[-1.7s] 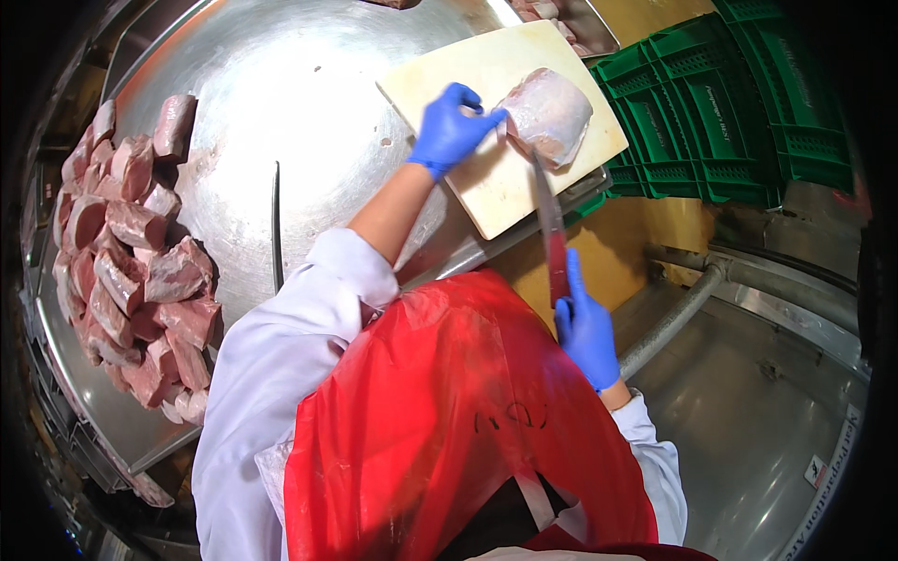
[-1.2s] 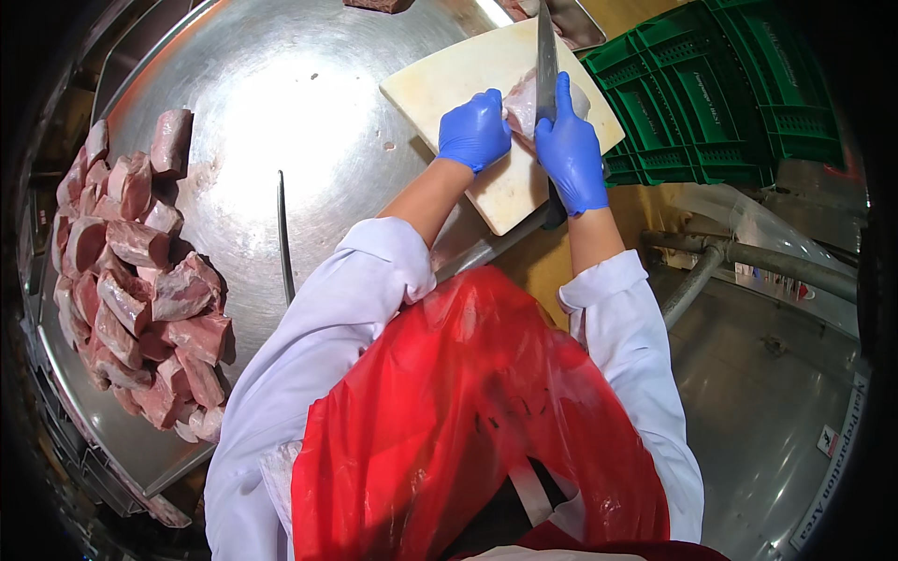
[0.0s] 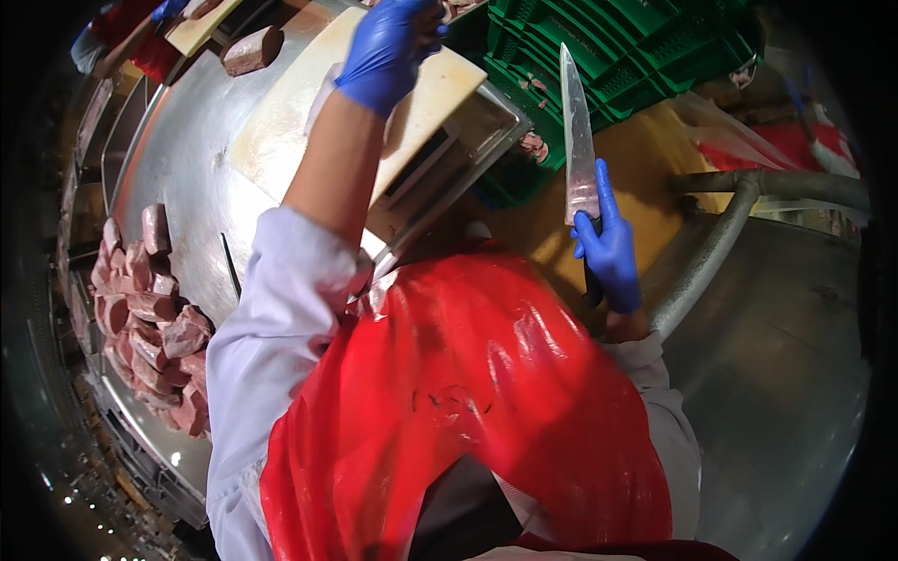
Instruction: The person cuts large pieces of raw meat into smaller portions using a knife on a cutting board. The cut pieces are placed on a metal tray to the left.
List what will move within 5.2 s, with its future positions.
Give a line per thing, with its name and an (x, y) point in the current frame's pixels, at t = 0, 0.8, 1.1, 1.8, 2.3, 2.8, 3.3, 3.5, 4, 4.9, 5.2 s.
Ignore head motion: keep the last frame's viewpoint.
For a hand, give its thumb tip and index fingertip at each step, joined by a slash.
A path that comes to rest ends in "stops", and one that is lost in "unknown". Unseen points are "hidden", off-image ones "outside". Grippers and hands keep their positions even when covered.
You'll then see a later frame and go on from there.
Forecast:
large kitchen knife: (581, 175) (363, 43) (357, 67) (499, 143) (364, 144) (415, 161) (351, 140) (383, 215) (326, 88) (449, 182) (496, 187)
thin meat trimming: hidden hidden hidden (377, 152) (366, 158) (356, 164) (356, 164) (356, 164) (356, 164) (358, 156) (295, 161)
left hand: outside/(424, 2) (325, 131)/(325, 129) (322, 173)/(322, 173) (361, 148)/(349, 158) (367, 165)/(356, 169) (333, 171)/(326, 170) (290, 161)/(286, 160) (300, 130)/(297, 129) (339, 109)/(339, 106) (346, 156)/(334, 145) (303, 162)/(303, 165)
right hand: (580, 218)/(598, 165) (357, 54)/(357, 53) (354, 69)/(341, 58) (556, 158)/(515, 129) (425, 166)/(376, 136) (461, 198)/(423, 135) (356, 159)/(346, 109) (415, 257)/(392, 190) (340, 106)/(333, 59) (525, 231)/(466, 188) (574, 217)/(517, 179)

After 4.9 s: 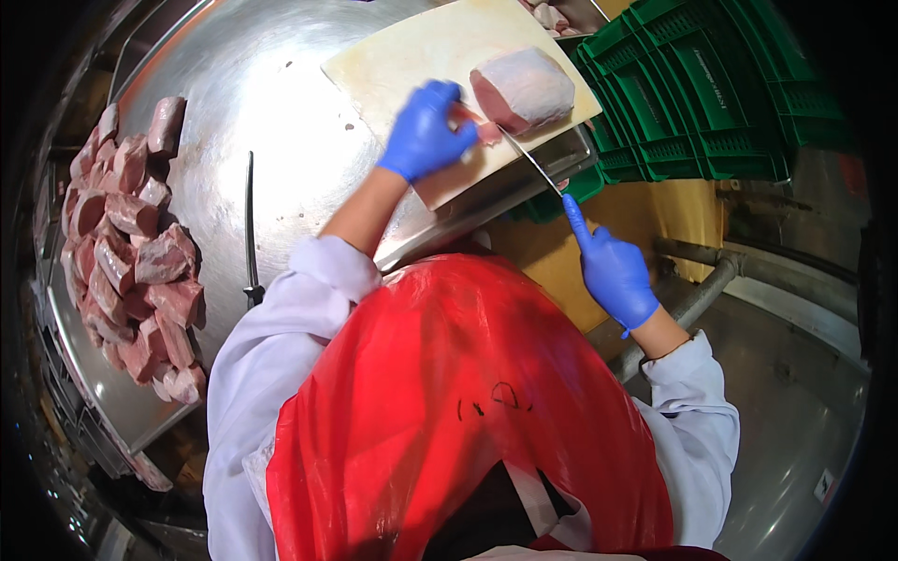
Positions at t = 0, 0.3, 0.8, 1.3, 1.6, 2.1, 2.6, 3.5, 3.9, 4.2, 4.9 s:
large kitchen knife: (553, 187) (588, 206) (672, 191) (668, 226) (644, 189) (543, 150) (474, 158) (632, 168) (593, 98) (585, 100) (627, 145)
fat-capped pork chunk: (523, 91) (523, 91) (523, 91) (502, 45) outside hidden hidden hidden hidden hidden hidden
rectangular pork chunk: hidden hidden hidden hidden hidden (168, 288) (193, 280) (495, 86) (477, 83) (477, 83) (312, 77)
thin meat trimming: (477, 126) (405, 101) (614, 97) hidden hidden hidden hidden hidden hidden hidden hidden
left hand: (469, 121)/(459, 105) (413, 106)/(411, 109) (599, 82)/(570, 57) (478, 7)/(495, 13) outside (188, 270)/(166, 298) (189, 280)/(180, 298) (504, 99)/(483, 58) (395, 36)/(386, 20) (431, 34)/(418, 21) (304, 81)/(305, 67)
right hand: (599, 250)/(573, 198) (635, 251)/(611, 206) (675, 227)/(686, 186) (666, 257)/(677, 223) (649, 229)/(659, 190) (558, 199)/(565, 144) (499, 210)/(497, 154) (632, 209)/(635, 181) (592, 142)/(591, 121) (578, 113)/(576, 94) (622, 166)/(624, 146)

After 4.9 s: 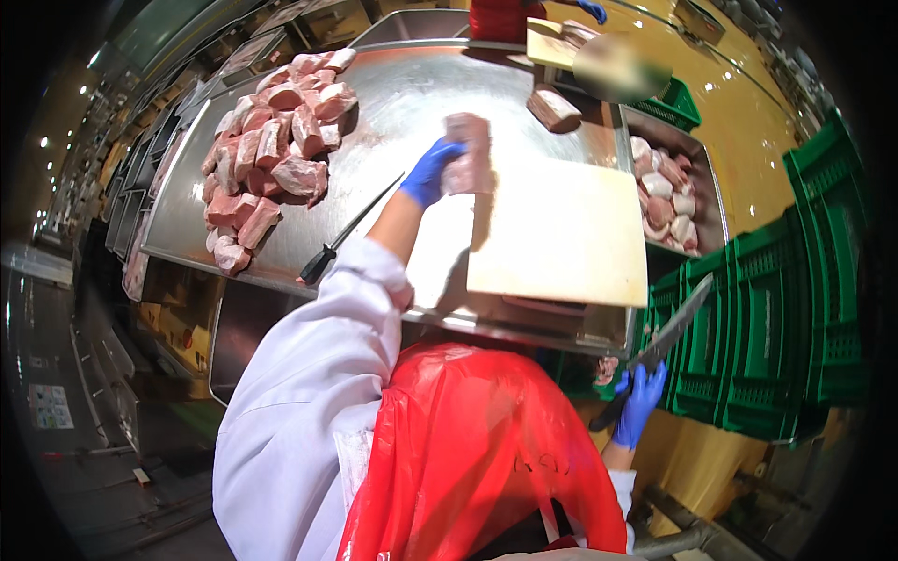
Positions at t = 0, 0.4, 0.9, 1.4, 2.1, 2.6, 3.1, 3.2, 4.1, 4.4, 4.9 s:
large kitchen knife: (655, 351) (660, 357) (588, 315) (579, 320) (569, 338) (549, 343) (615, 351) (628, 344) (622, 245) (565, 242) (580, 333)
rectangular pork chunk: (467, 154) (398, 221) (326, 98) (328, 111) (331, 130) stops
large rounded pork chunk: (334, 101) (334, 101) (336, 98) (339, 94) (384, 155) (392, 148) (504, 165) (536, 176) (583, 243) stops
left hand: (462, 153)/(472, 146) (380, 208)/(394, 207) (371, 95)/(358, 81) (346, 113)/(338, 96) (376, 156)/(372, 140) (386, 168)/(388, 139) (487, 201)/(492, 136) (527, 212)/(517, 146) (528, 194)/(531, 185) (457, 178)/(463, 173) (486, 207)/(479, 197)
right hand: (640, 365)/(654, 351) (637, 366)/(654, 357) (554, 339)/(582, 326) (544, 345)/(574, 333) (534, 358)/(562, 348) (520, 359)/(546, 346) (584, 374)/(607, 359) (598, 371)/(620, 353) (609, 254)/(618, 243) (571, 272)/(582, 230) (594, 380)/(593, 335)

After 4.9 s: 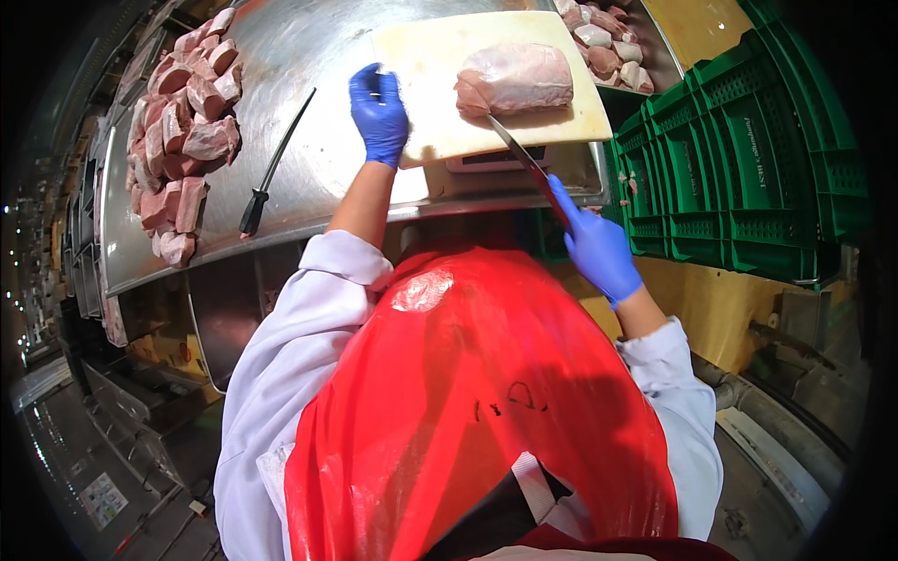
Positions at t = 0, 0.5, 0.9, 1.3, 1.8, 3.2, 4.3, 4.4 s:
large kitchen knife: (542, 180) (515, 95) (482, 128) (523, 123) (490, 112) (681, 266) (488, 69) (484, 70)
small meat trimming: (470, 98) (459, 99) (427, 100) (468, 100) (471, 112) hidden hidden hidden
left hand: (389, 77)/(379, 71) (446, 105)/(435, 111) (442, 102)/(437, 105) (474, 100)/(464, 93) (462, 109)/(456, 107) (687, 85)/(684, 81) (408, 83)/(412, 83) (398, 78)/(404, 78)
right hand: (575, 229)/(557, 178) (526, 140)/(534, 85) (505, 189)/(500, 126) (530, 172)/(541, 108) (521, 169)/(502, 113) (657, 282)/(696, 265) (515, 102)/(506, 56) (511, 116)/(497, 65)

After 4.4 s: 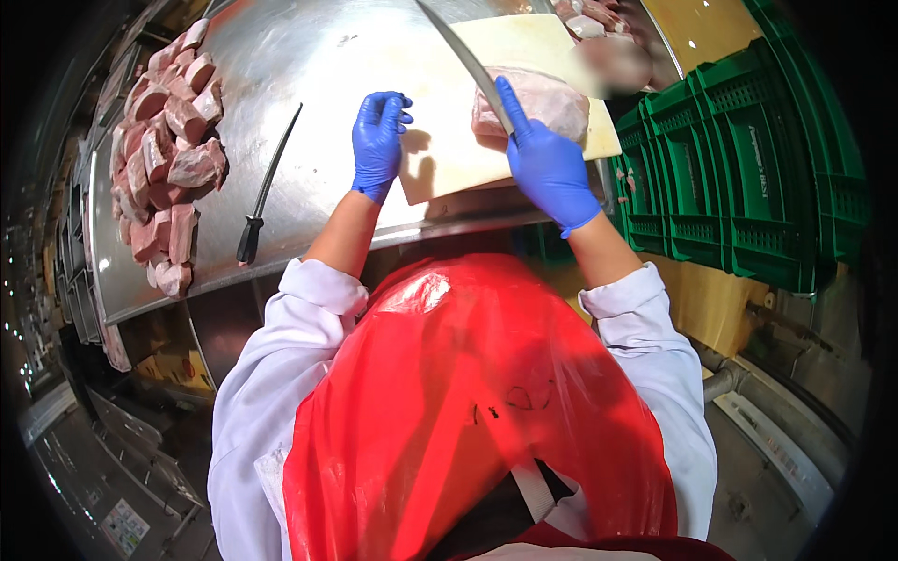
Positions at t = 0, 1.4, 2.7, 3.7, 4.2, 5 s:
large kitchen knife: (490, 90) (547, 193) (569, 174) (521, 89) (494, 206) (490, 165)
fatty meat slice: hidden (471, 150) (477, 151) (492, 150) stops
left hand: (396, 101)/(402, 100) (463, 164)/(461, 156) (491, 111)/(473, 101) (479, 125)/(479, 112) (482, 121)/(475, 114) (472, 114)/(467, 107)
right hand: (518, 139)/(504, 86) (588, 244)/(562, 196) (560, 224)/(594, 176) (519, 103)/(544, 60) (500, 263)/(523, 184) (500, 232)/(506, 167)

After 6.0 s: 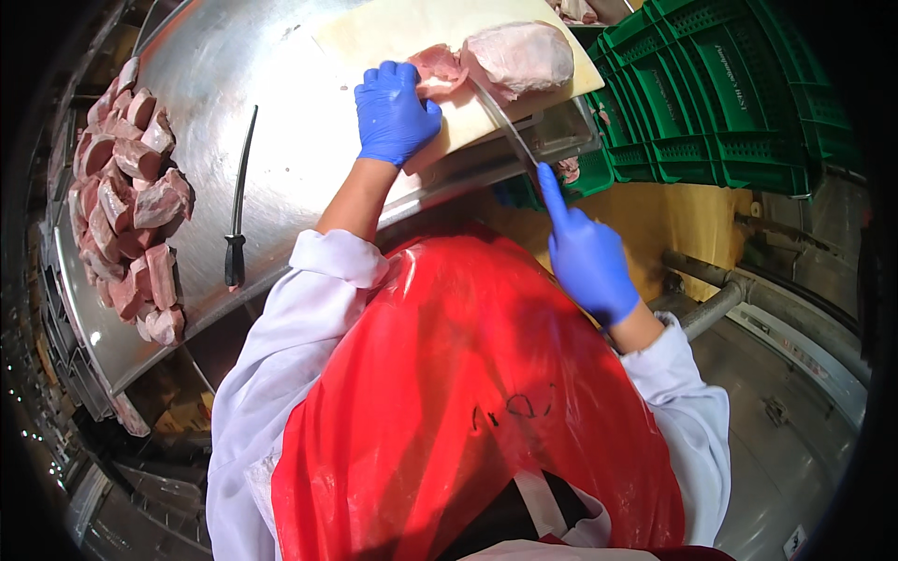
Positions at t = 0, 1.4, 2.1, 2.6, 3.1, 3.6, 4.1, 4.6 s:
large kitchen knife: (529, 161) (627, 186) (663, 162) (547, 69) (513, 92) (501, 87) (553, 140) (472, 46)
white cutting board: (456, 67) (456, 67) (456, 67) (504, 67) (528, 60) stops
fatty meat slice: (438, 70) (415, 28) hidden hidden hidden hidden hidden hidden
left hand: (427, 98)/(416, 81) outside (480, 78)/(498, 10) (398, 57)/(398, 46) (329, 81)/(334, 67) (334, 79)/(341, 66) (362, 75)/(361, 69) (456, 74)/(441, 81)
right hand: (559, 233)/(553, 168) (615, 229)/(645, 186) (655, 183)/(671, 156) (551, 96)/(555, 49) (549, 140)/(529, 89) (541, 134)/(516, 82) (579, 185)/(575, 137) (520, 100)/(491, 54)

